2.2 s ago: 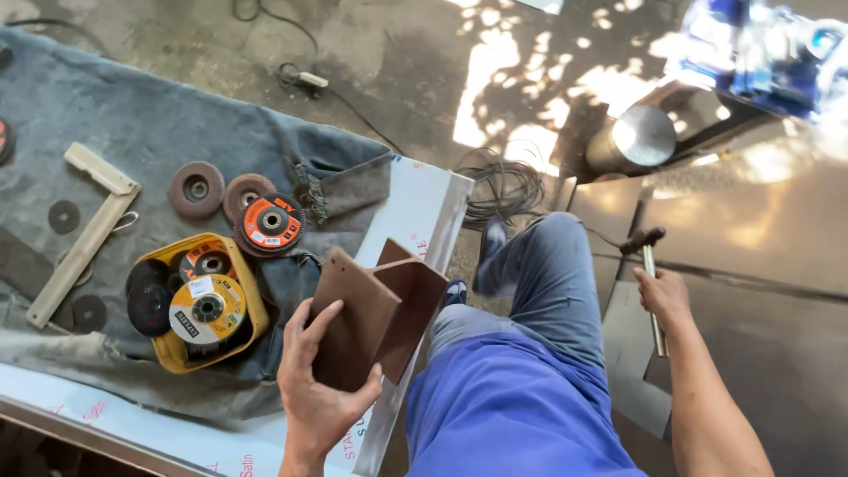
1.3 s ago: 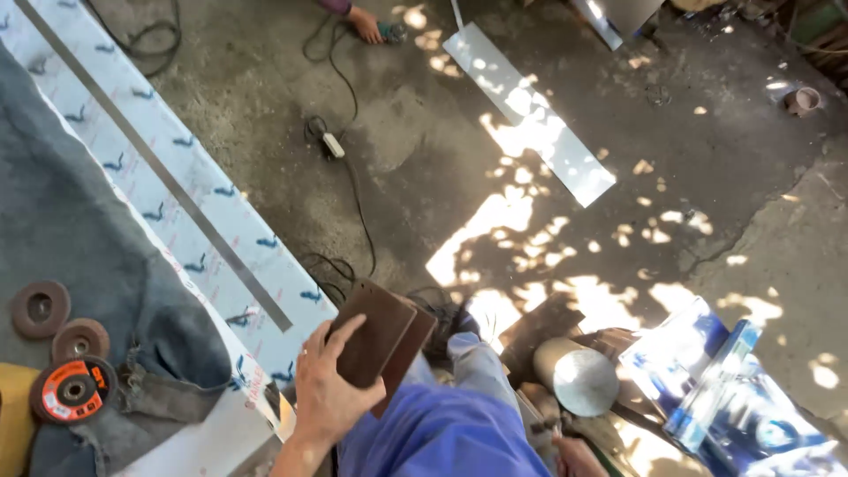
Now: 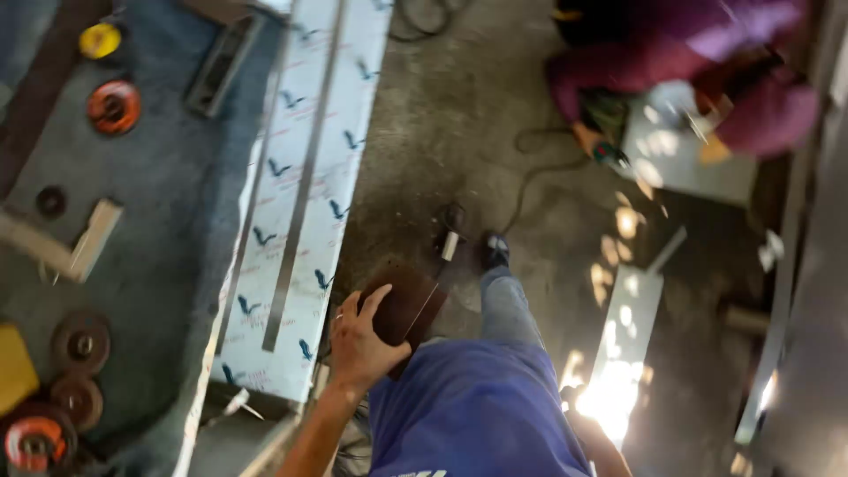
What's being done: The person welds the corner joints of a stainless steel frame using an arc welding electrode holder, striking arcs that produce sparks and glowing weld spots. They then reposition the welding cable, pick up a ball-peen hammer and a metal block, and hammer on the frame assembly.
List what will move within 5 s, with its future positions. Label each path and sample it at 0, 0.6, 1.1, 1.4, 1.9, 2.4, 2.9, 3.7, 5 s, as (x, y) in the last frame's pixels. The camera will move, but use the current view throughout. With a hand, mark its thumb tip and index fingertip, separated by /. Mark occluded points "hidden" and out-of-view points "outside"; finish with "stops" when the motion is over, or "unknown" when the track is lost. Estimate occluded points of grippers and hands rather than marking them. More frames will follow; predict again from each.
rusty steel I-beam block: (401, 309) (309, 53) outside outside outside outside outside outside outside
ball-peen hammer: hidden (560, 9) outside outside outside outside outside outside outside
left hand: (401, 343)/(381, 287) (321, 78)/(249, 48) outside outside outside outside outside outside outside
right hand: (562, 413)/(560, 420) (554, 28)/(556, 30) outside outside outside outside outside outside outside

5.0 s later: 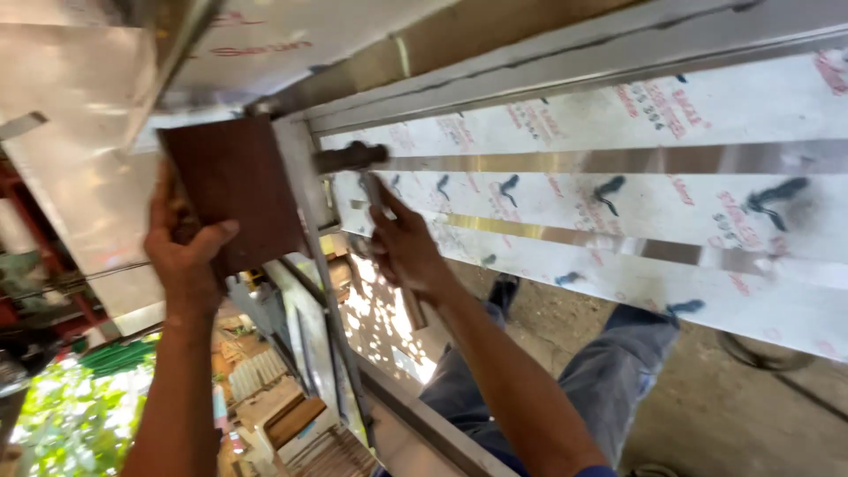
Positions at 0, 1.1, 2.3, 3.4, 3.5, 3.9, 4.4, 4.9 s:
rusty steel I-beam block: (235, 193) (232, 204) (228, 206) (241, 280) (233, 300) (218, 341) (169, 392) (178, 403)
ball-peen hammer: (375, 201) (371, 173) (398, 181) (458, 265) (516, 269) (519, 392) outside outside
left hand: (228, 236)/(171, 169) (220, 232)/(159, 173) (227, 242)/(169, 181) (240, 310)/(187, 257) (234, 327)/(184, 278) (228, 363)/(186, 319) (160, 420)/(170, 374) (171, 431)/(171, 382)
right hand: (373, 208)/(371, 175) (362, 172)/(360, 141) (374, 200)/(372, 172) (449, 274)/(457, 239) (501, 275)/(506, 243) (499, 390)/(516, 396) outside outside

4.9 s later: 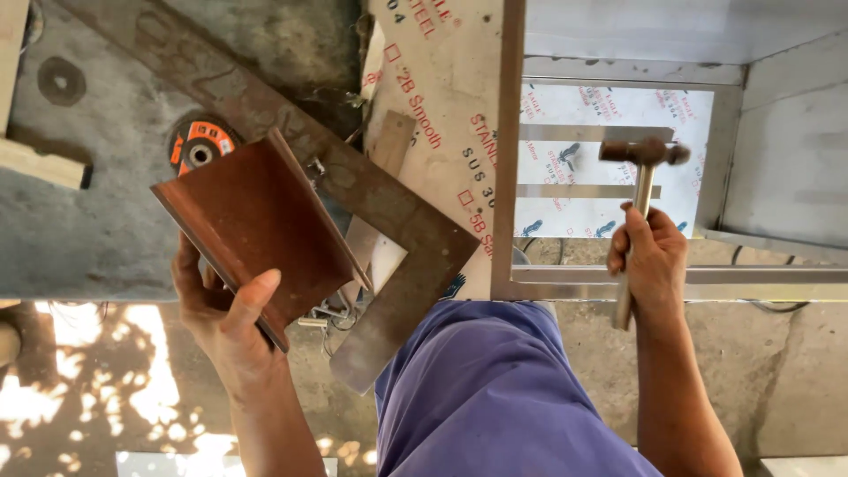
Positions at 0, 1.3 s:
rusty steel I-beam block: (261, 235) outside
ball-peen hammer: (640, 201) outside
left hand: (271, 274)/(193, 218) outside
right hand: (630, 211)/(619, 211) outside

